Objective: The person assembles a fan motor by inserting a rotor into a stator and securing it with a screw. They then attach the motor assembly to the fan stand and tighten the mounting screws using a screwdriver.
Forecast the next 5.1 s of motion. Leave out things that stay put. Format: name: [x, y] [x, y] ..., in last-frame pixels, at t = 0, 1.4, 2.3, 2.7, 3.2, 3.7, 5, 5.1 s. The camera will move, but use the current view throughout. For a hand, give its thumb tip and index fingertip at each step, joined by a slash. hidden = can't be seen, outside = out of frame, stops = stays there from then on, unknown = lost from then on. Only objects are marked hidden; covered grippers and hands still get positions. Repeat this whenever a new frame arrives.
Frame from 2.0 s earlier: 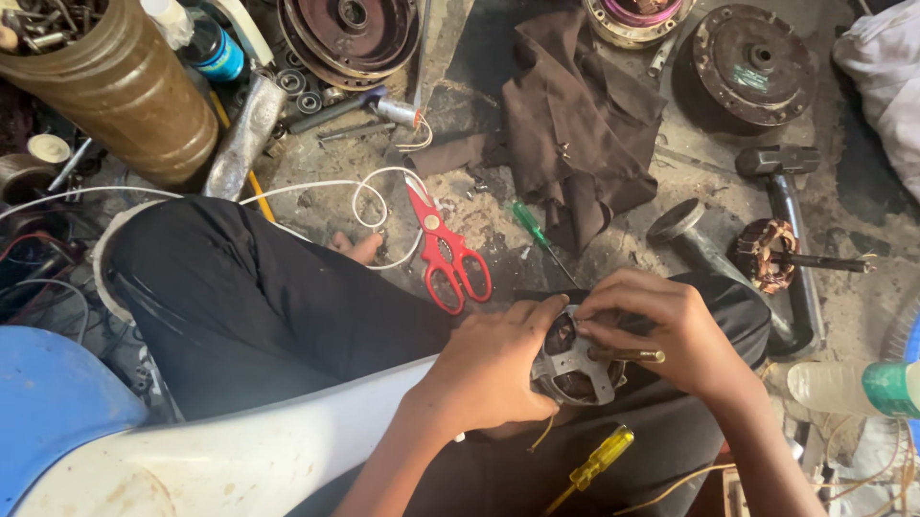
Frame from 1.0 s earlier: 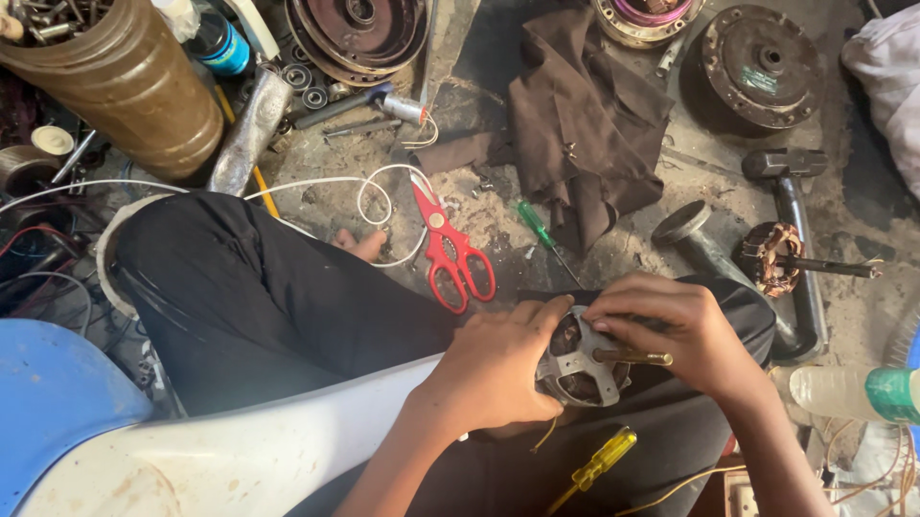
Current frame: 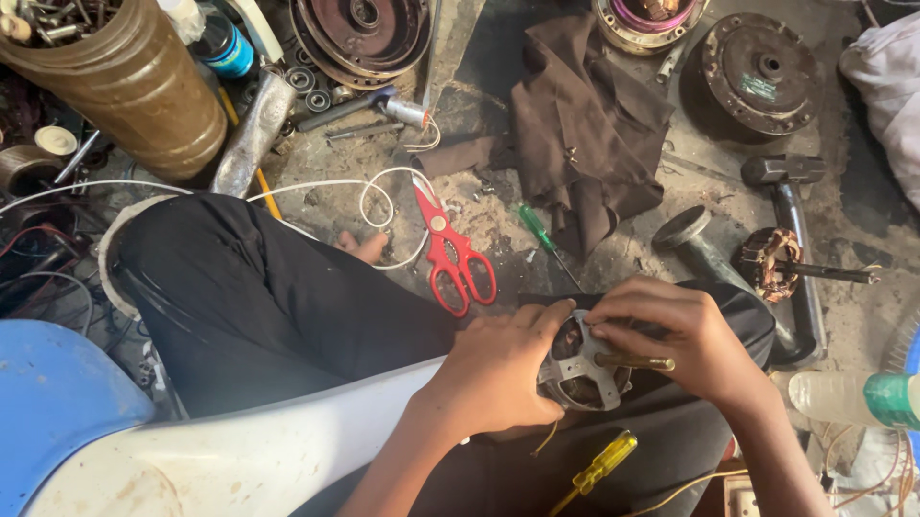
blue and white table fan with exposed motor: [295, 447] [293, 449] [291, 446] [293, 449] [288, 447] [341, 428] [316, 447] [314, 442]
left hand: [552, 413]/[563, 300] [553, 415]/[563, 301] [556, 417]/[564, 303] [561, 420]/[568, 303] [579, 425]/[579, 305] [589, 343]/[582, 329] [601, 350]/[589, 332] [602, 345]/[598, 331]
right hand: [605, 338]/[596, 315] [600, 340]/[597, 315] [582, 347]/[618, 328] [589, 341]/[615, 326] [607, 299]/[627, 320] [697, 306]/[620, 290] [638, 419]/[637, 399] [636, 416]/[634, 396]

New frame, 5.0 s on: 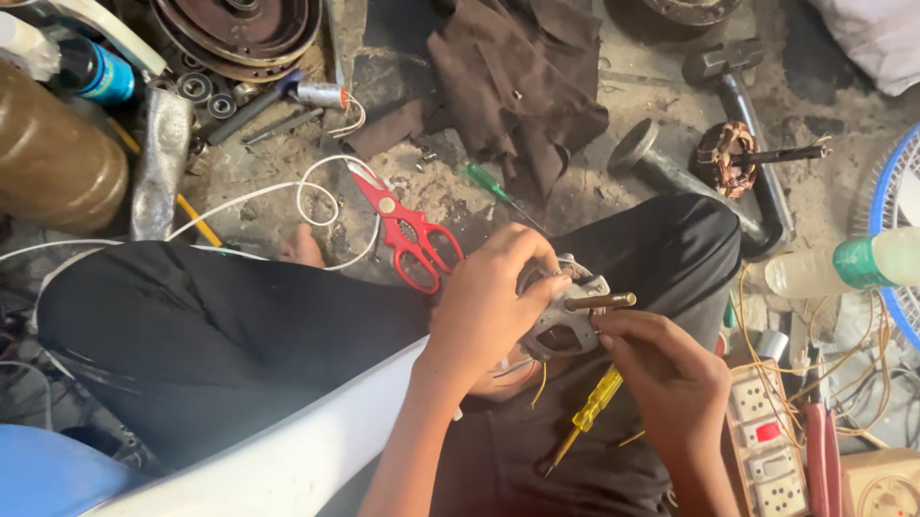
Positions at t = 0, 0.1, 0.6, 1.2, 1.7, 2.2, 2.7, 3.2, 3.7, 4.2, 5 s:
blue and white table fan with exposed motor: [295, 455] [290, 451] [295, 445] [296, 448] [297, 447] [296, 448] [322, 415] [472, 337] [479, 333] [469, 326] [219, 476]
small metal screw: [517, 95] [517, 95] [517, 95] [517, 95] [517, 95] [517, 95] hidden hidden hidden hidden [507, 288]
left hand: [562, 283]/[547, 266] [561, 278]/[555, 264] [566, 287]/[558, 262] [573, 292]/[551, 264] [565, 283]/[559, 267] [569, 292]/[563, 263] [544, 237]/[530, 217] [517, 66]/[524, 60] [516, 89]/[510, 87] [517, 72]/[514, 70] [504, 291]/[497, 262]
right hand: [614, 339]/[609, 320] [611, 337]/[606, 317] [607, 339]/[605, 325] [601, 346]/[606, 327] [595, 345]/[606, 324] [593, 343]/[605, 324] [581, 346]/[597, 327] [571, 326]/[589, 322] [572, 328]/[587, 320] [570, 320]/[584, 311] [559, 312]/[571, 294]

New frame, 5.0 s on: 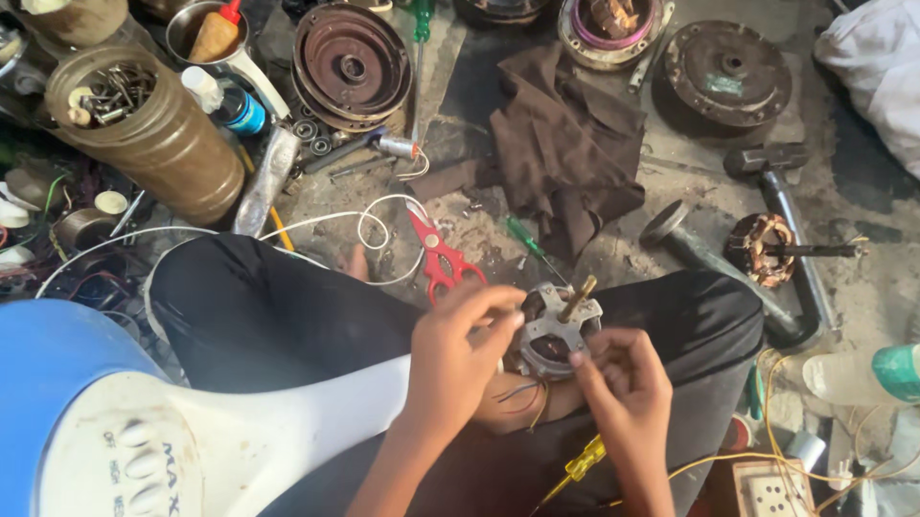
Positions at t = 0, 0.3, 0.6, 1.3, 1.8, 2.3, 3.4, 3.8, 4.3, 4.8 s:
blue and white table fan with exposed motor: [280, 431] [298, 433] [306, 431] [303, 427] [307, 426] [300, 434] stops
small metal screw: [520, 310] [538, 320] [538, 323] hidden hidden hidden hidden hidden hidden hidden
left hand: [521, 317]/[518, 293] [533, 331]/[532, 289] [533, 328]/[537, 303] [532, 333]/[545, 309] [524, 333]/[542, 304] [515, 320]/[525, 299] [497, 431]/[504, 364] [498, 419]/[504, 363] [517, 466]/[510, 398] [533, 410]/[530, 391]
right hand: [578, 355]/[591, 341] [582, 359]/[584, 344] [580, 358]/[592, 345] [583, 354]/[591, 341] [585, 355]/[591, 342] [591, 354]/[595, 344] [583, 360]/[581, 344] [584, 361]/[582, 343] [583, 364]/[584, 350] [578, 374]/[594, 331]

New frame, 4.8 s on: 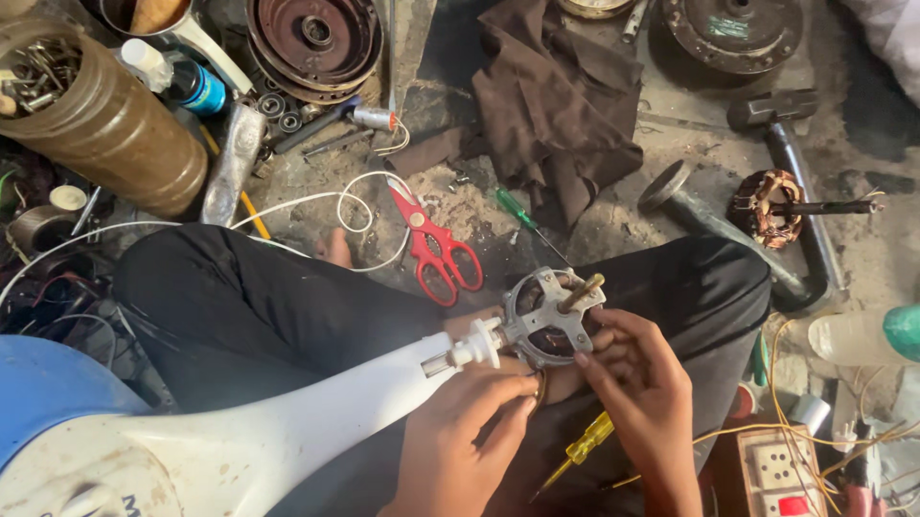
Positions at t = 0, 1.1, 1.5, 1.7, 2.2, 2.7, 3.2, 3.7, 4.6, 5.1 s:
blue and white table fan with exposed motor: [287, 437] [295, 425] [287, 429] [293, 435] [299, 430] stops
left hand: [531, 403]/[528, 384] [554, 367]/[559, 323] [527, 349]/[498, 311] [536, 364]/[508, 321] [535, 365]/[509, 310] [527, 352]/[529, 312] [543, 345]/[532, 311] [543, 336]/[535, 318] [545, 337]/[543, 318] [551, 338]/[539, 315]
right hand: [580, 359]/[596, 313] [593, 361]/[595, 343] [604, 339]/[603, 319] [563, 341]/[568, 317] [549, 335]/[552, 318] [549, 335]/[556, 318] [565, 347]/[554, 320] [592, 343]/[585, 323] [607, 343]/[600, 328] [628, 338]/[622, 323]

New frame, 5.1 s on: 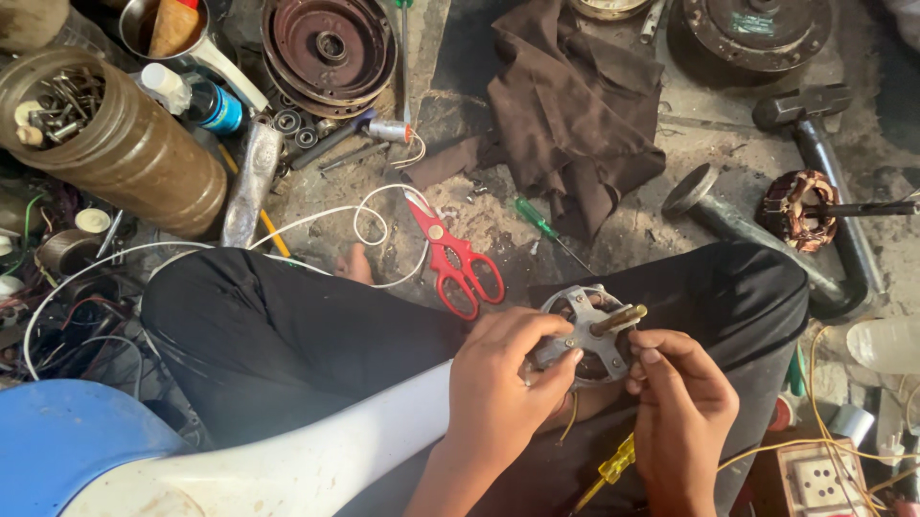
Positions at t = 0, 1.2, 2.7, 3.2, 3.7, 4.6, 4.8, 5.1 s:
blue and white table fan with exposed motor: [323, 454] [349, 430] [335, 439] [335, 438] [339, 439] [336, 429] [320, 437] [312, 461]
left hand: [574, 355]/[562, 331] [574, 354]/[556, 339] [579, 362]/[556, 332] [579, 364]/[568, 328] [574, 366]/[575, 334] [488, 428]/[484, 343] [492, 417]/[476, 350] [557, 392]/[527, 335]
right hand: [651, 352]/[644, 337] [641, 353]/[635, 338] [626, 371]/[640, 351] [610, 376]/[628, 369] [646, 377]/[655, 347] [616, 370]/[670, 293] [600, 368]/[635, 295] [656, 332]/[633, 303]

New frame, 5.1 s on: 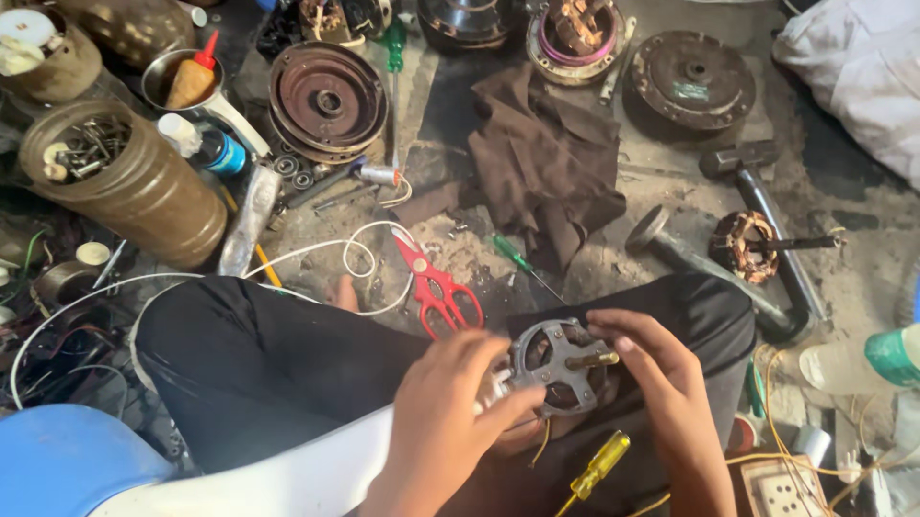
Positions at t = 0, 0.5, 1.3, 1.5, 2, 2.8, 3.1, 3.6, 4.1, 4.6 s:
blue and white table fan with exposed motor: [302, 474] [322, 482] [250, 446] [219, 417] [345, 277] [570, 2] [584, 16] outside [606, 40] [629, 41]
left hand: [533, 398]/[504, 347] [548, 361]/[561, 334] [448, 451]/[420, 390] [419, 485]/[427, 404] [527, 421]/[520, 361] [573, 189]/[582, 159] [579, 177]/[590, 156] [613, 99]/[566, 34] [598, 142]/[572, 70] [589, 171]/[580, 91]
right hand: [620, 344]/[599, 320] [617, 380]/[615, 339] [545, 359]/[550, 299] [550, 352]/[541, 320] [698, 372]/[648, 349] [588, 228]/[594, 205] [531, 256]/[579, 203] [543, 232]/[572, 219] [578, 387]/[581, 359] [598, 413]/[597, 405]

